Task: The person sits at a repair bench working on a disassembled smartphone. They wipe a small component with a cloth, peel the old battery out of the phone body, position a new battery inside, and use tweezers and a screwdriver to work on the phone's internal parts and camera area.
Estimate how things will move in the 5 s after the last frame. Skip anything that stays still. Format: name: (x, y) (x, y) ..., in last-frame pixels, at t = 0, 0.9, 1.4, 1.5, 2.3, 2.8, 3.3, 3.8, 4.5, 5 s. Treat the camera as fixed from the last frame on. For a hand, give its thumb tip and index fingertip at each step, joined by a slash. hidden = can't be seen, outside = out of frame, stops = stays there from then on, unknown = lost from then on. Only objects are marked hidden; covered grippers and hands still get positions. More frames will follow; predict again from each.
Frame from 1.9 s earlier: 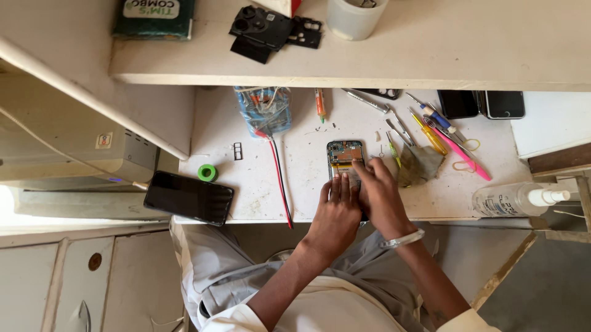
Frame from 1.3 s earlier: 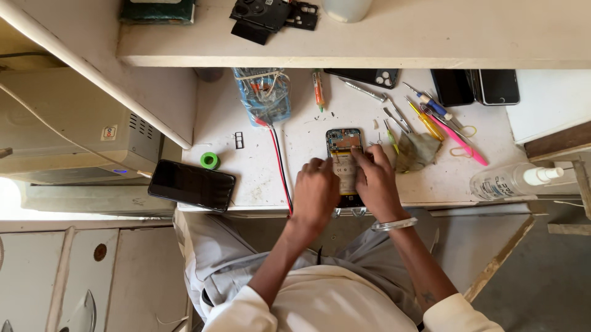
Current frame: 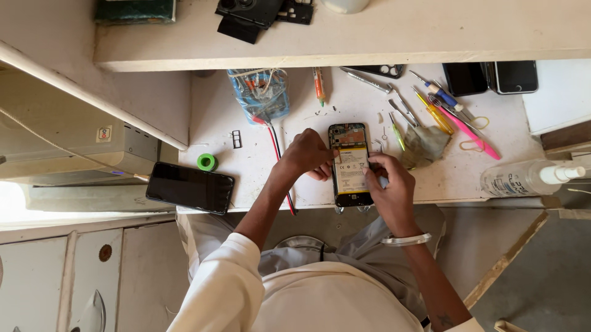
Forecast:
opened smartphone body: (350, 164) (350, 164) (350, 164) (350, 164) (349, 146) stops
white and yellow phone battery: (352, 170) (353, 170) (352, 162) (354, 157) (350, 140) (351, 140) (352, 143) stops
left hand: (337, 152)/(328, 164) (338, 152)/(329, 163) (339, 145)/(331, 158) (338, 143)/(333, 157) (356, 178)/(343, 159) (358, 177)/(338, 155) (358, 183)/(335, 167) (348, 191)/(339, 171) (341, 163)/(328, 146) (340, 163)/(340, 129)
right hand: (364, 168)/(372, 158) (357, 185)/(366, 160) (365, 188)/(358, 167) (371, 178)/(362, 159) (367, 156)/(361, 141) (367, 159)/(360, 142) (367, 166)/(360, 147) (367, 170)/(357, 151) (367, 170)/(355, 152) (364, 166)/(365, 141)

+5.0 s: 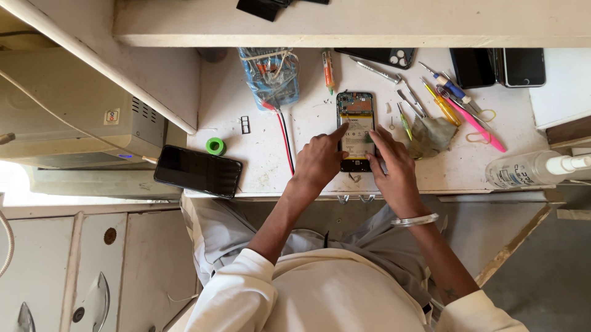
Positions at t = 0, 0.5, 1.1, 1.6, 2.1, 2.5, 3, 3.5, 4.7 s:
left hand: (345, 154)/(346, 121) (346, 156)/(345, 119) (345, 157)/(345, 122) (344, 158)/(345, 121) (345, 159)/(339, 115) (346, 159)/(341, 118) (344, 160)/(339, 112) (344, 159)/(343, 134) (345, 161)/(342, 137)
right hand: (369, 157)/(371, 132) (369, 150)/(368, 135) (368, 144)/(370, 122) (367, 147)/(365, 124) (368, 148)/(367, 121) (361, 143)/(363, 120) (354, 144)/(352, 120) stops

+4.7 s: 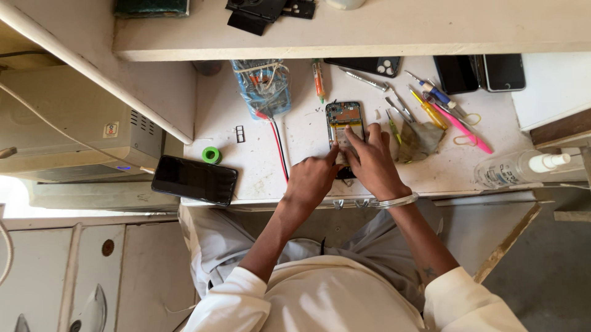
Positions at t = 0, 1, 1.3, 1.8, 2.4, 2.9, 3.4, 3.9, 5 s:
opened smartphone body: (346, 139) (345, 141) (345, 140) (345, 141) (361, 152) (347, 148) stops
white and yellow phone battery: (345, 143) (348, 146) (347, 145) (346, 144) (362, 156) (348, 154) stops
left hand: (339, 167)/(336, 144) (295, 169)/(296, 165) (254, 144)/(252, 138) (318, 135)/(315, 133) (294, 186)/(295, 173) (306, 192)/(307, 178) (344, 177)/(335, 150) stops
right hand: (348, 153)/(347, 130) (340, 154)/(343, 128) (341, 154)/(344, 129) (329, 160)/(348, 130) (343, 171)/(368, 145) (329, 167)/(353, 145) (355, 170)/(358, 144) (381, 152)/(377, 146) outside

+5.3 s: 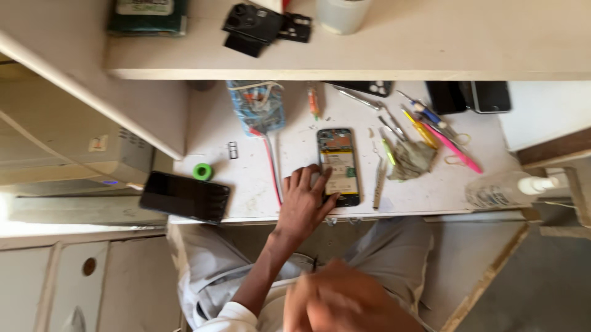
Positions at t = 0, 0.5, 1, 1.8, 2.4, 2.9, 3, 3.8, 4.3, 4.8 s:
black camera cover plate: (251, 28) (251, 28) (251, 28) (308, 168) (328, 220) (330, 214) (329, 213) (356, 166) (338, 144) (336, 144)
left hand: (336, 195)/(328, 167) (268, 182)/(267, 165) (270, 65)/(241, 43) (321, 190)/(289, 146) (335, 243)/(314, 199) (316, 219)/(318, 215) (316, 217)/(318, 214) (333, 183)/(326, 159) (334, 192)/(328, 166) (335, 192)/(330, 165)
right hand: (304, 308)/(305, 309) (303, 281)/(315, 287) (302, 273)/(315, 283) (303, 264)/(311, 274) (340, 225)/(339, 208) (342, 218)/(345, 194) (338, 223)/(344, 193) (350, 180)/(361, 158) (341, 159)/(341, 143) (342, 155)/(335, 143)

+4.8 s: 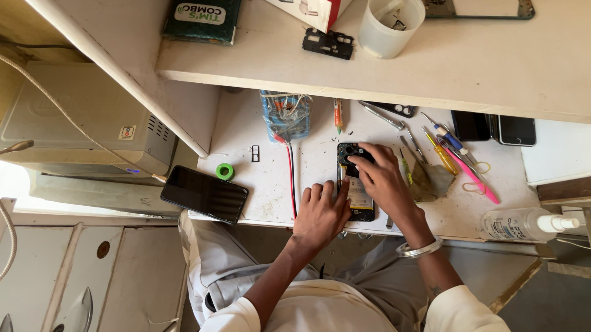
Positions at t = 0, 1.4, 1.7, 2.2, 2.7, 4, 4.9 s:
left hand: (347, 205)/(345, 178) (348, 202)/(344, 177) (348, 180)/(338, 160) (352, 185)/(336, 160) (351, 183)/(337, 160) (365, 196)/(350, 160) (369, 195)/(356, 158)
right hand: (359, 169)/(352, 157) (360, 166)/(350, 153) (364, 171)/(349, 154) (363, 169)/(342, 153) (358, 161)/(356, 148) (348, 139)/(349, 136) (367, 135)/(367, 133)

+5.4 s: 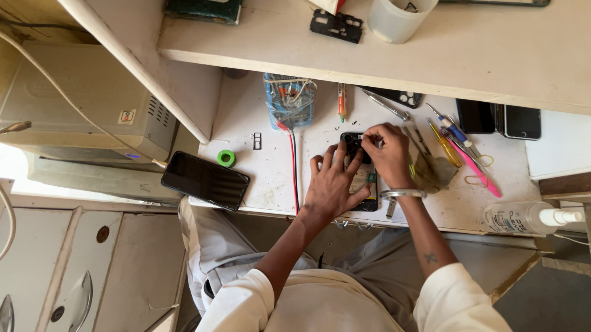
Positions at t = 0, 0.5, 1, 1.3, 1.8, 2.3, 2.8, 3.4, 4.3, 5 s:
right hand: (359, 134)/(364, 131) (352, 133)/(355, 128) (356, 134)/(356, 129) (358, 134)/(357, 129) (362, 128)/(365, 126) (369, 133)/(364, 131) (360, 134)/(359, 128) (350, 133)/(348, 126) (353, 133)/(353, 129) (432, 149)/(437, 144)

